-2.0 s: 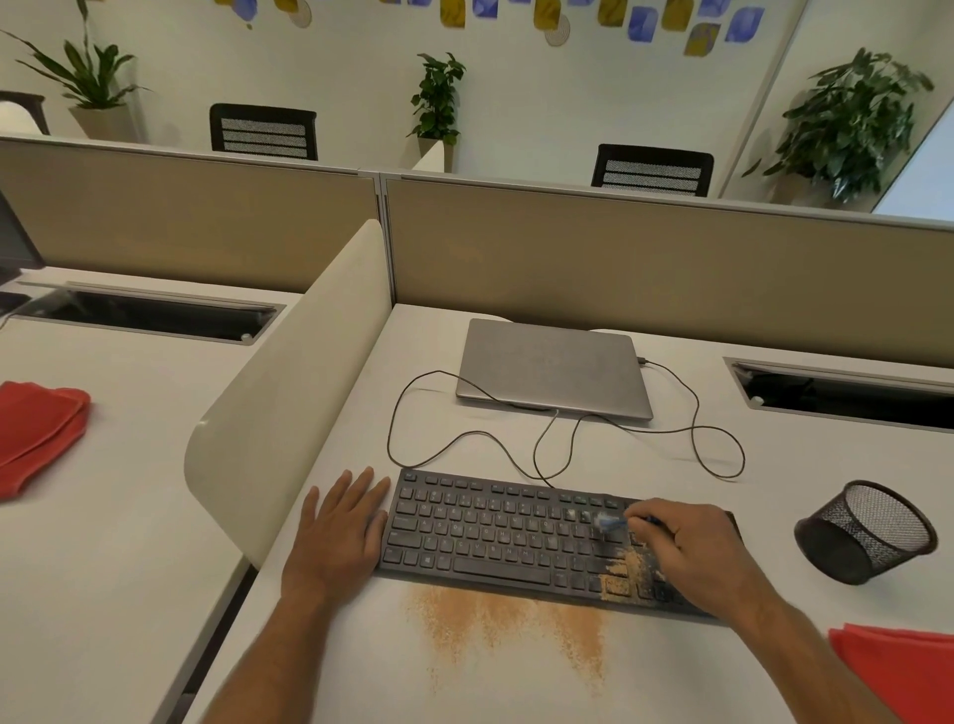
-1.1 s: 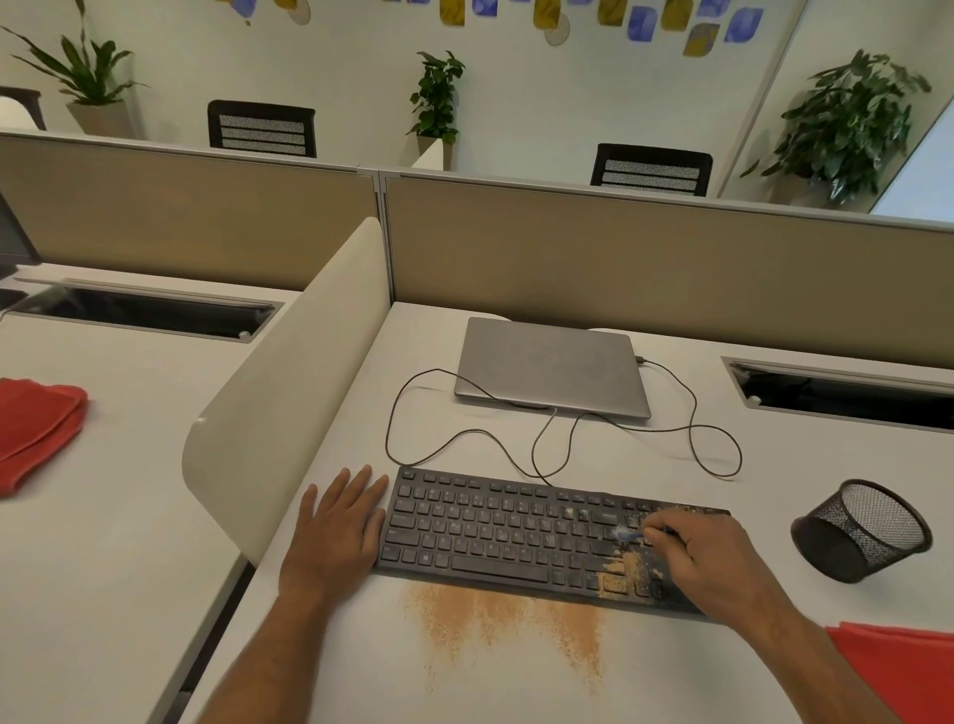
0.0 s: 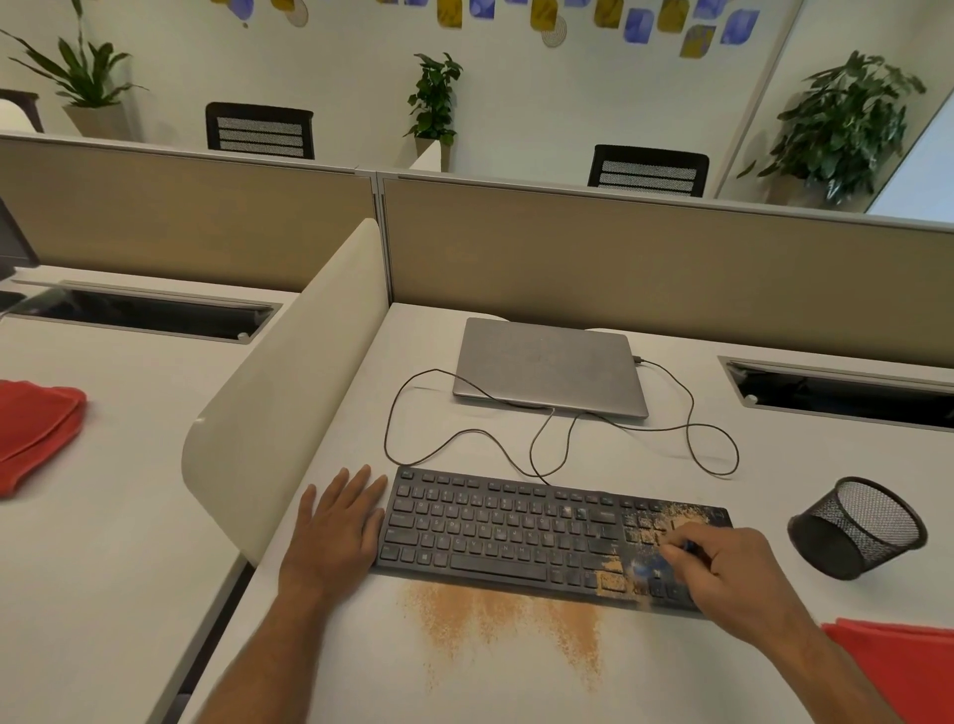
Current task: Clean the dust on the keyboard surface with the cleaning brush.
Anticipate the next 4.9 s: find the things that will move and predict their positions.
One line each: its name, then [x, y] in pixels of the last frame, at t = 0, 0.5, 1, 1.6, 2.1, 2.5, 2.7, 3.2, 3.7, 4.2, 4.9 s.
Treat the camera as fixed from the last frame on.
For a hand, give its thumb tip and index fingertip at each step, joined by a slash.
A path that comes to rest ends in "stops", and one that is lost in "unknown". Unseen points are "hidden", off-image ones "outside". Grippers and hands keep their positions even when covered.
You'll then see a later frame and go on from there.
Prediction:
small blue cleaning brush: [656, 563] [650, 569] [648, 557] [635, 599] [629, 575] [638, 572] [639, 584] [635, 570] [634, 571] [650, 571] [656, 584]
right hand: [668, 551]/[659, 561] [662, 580]/[652, 588] [658, 563]/[638, 566] [636, 587]/[633, 611] [639, 579]/[624, 586] [647, 595]/[636, 602] [653, 583]/[641, 592] [639, 561]/[626, 573] [644, 567]/[630, 576] [659, 565]/[642, 571] [667, 578]/[653, 589]

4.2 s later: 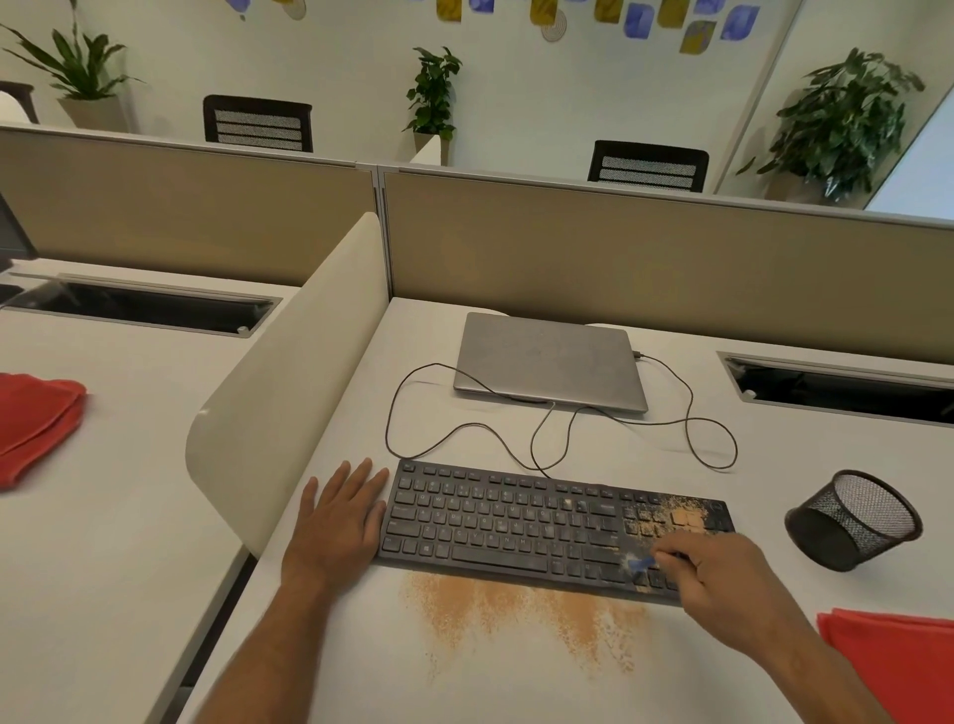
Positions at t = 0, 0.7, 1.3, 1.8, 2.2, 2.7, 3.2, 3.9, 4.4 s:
small blue cleaning brush: [650, 561] [656, 574] [637, 603] [656, 581] [615, 550] [617, 547] [634, 531] [621, 528] [617, 528]
right hand: [659, 555]/[642, 561] [666, 568]/[654, 579] [644, 591]/[632, 607] [665, 578]/[652, 587] [629, 560]/[608, 554] [634, 550]/[619, 553] [653, 532]/[638, 534] [645, 535]/[622, 536] [632, 531]/[616, 532]

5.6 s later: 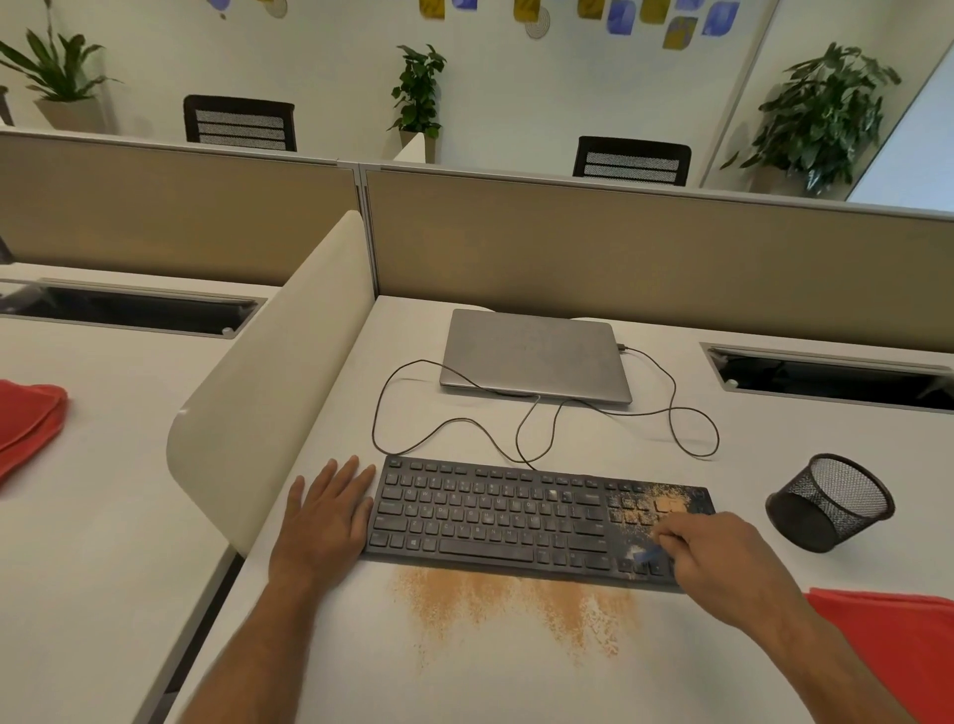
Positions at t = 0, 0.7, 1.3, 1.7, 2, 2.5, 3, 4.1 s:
small blue cleaning brush: [650, 548] [641, 550] [636, 556] [655, 587] [664, 575] [668, 542] [657, 545] [679, 539]
left hand: [363, 498]/[368, 463] [364, 498]/[369, 462] [364, 498]/[368, 464] [362, 495]/[367, 463] [400, 479]/[386, 444] [543, 509]/[513, 452] [553, 513]/[515, 453] [552, 515]/[516, 453]
right hand: [667, 531]/[655, 543] [659, 556]/[642, 567] [654, 568]/[642, 582] [665, 574]/[656, 585] [673, 576]/[669, 585] [657, 550]/[651, 551] [653, 555]/[649, 558] [678, 560]/[674, 564]

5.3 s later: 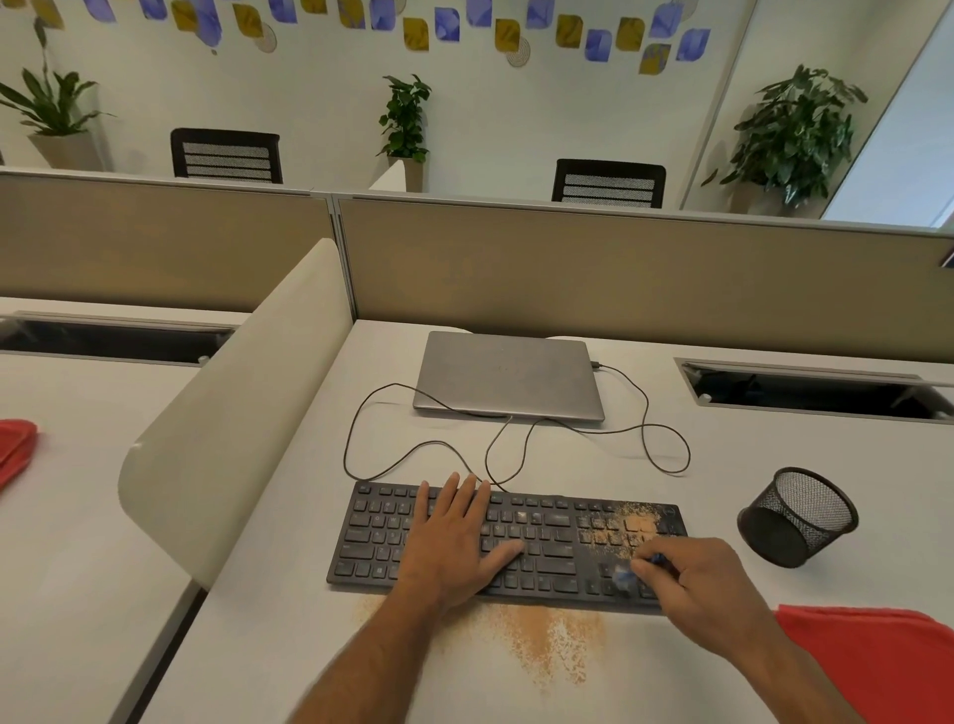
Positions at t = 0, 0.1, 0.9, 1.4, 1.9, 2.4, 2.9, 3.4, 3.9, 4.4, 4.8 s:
small blue cleaning brush: [637, 569] [617, 568] [617, 539] [603, 505] [610, 538] [612, 533] [603, 505] [613, 499] [636, 493] [636, 502] [638, 519]
right hand: [630, 568]/[624, 580] [619, 570]/[612, 581] [615, 526]/[606, 532] [604, 510]/[591, 510] [608, 525]/[600, 531] [613, 529]/[604, 536] [610, 504]/[597, 503] [620, 493]/[608, 496] [647, 489]/[639, 487] [642, 501]/[634, 506] [649, 526]/[637, 527]

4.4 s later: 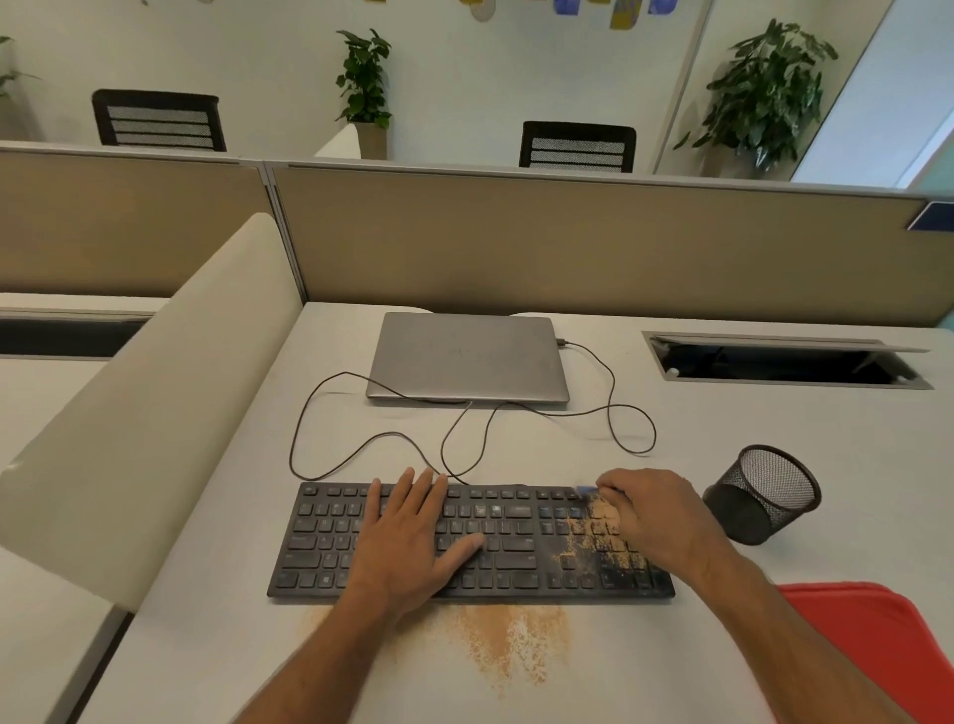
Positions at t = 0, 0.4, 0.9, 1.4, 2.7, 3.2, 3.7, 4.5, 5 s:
small blue cleaning brush: [599, 491] [601, 509] [600, 518] [584, 506] [584, 537] [571, 537] [575, 547] [583, 544] [589, 537]
right hand: [605, 490]/[597, 494] [613, 516]/[601, 517] [610, 517]/[598, 514] [597, 520]/[573, 510] [592, 515]/[583, 527] [581, 536]/[572, 546] [589, 543]/[578, 550] [595, 546]/[580, 546] [604, 545]/[596, 555]

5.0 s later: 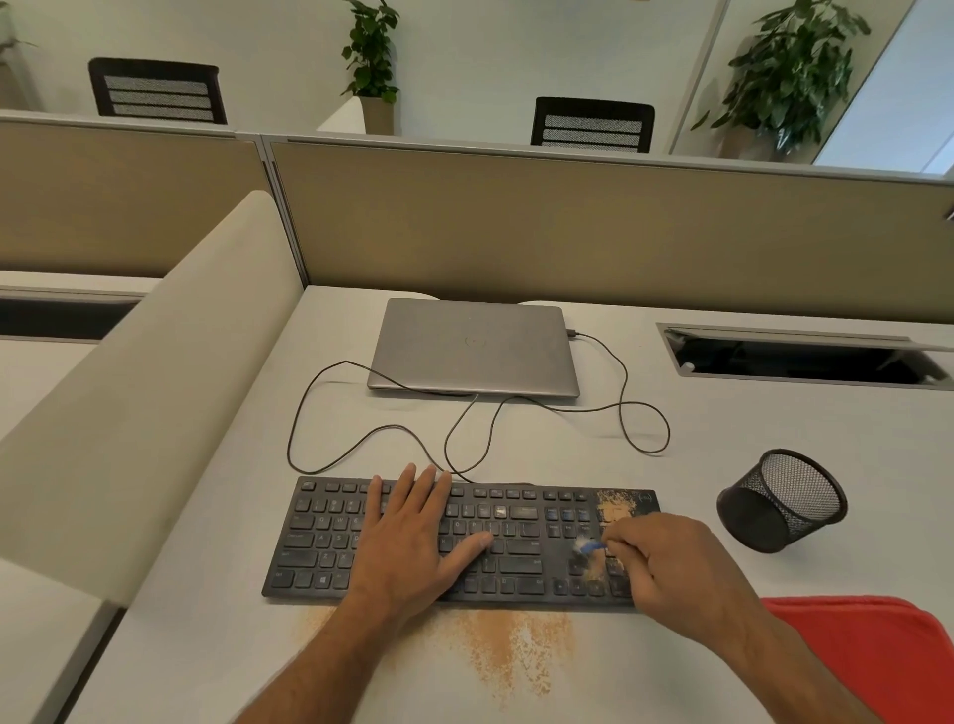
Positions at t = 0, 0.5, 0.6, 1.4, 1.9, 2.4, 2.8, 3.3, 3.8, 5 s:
small blue cleaning brush: [598, 545] [607, 564] [600, 558] [600, 595] [622, 589] [612, 543] [615, 571] [607, 567] [611, 571] [592, 550]
right hand: [614, 554]/[605, 564] [622, 564]/[611, 575] [618, 572]/[602, 576] [619, 585]/[600, 587] [636, 576]/[627, 586] [634, 559]/[618, 569] [630, 572]/[632, 592] [627, 561]/[618, 579] [630, 574]/[625, 586] [612, 549]/[594, 543]

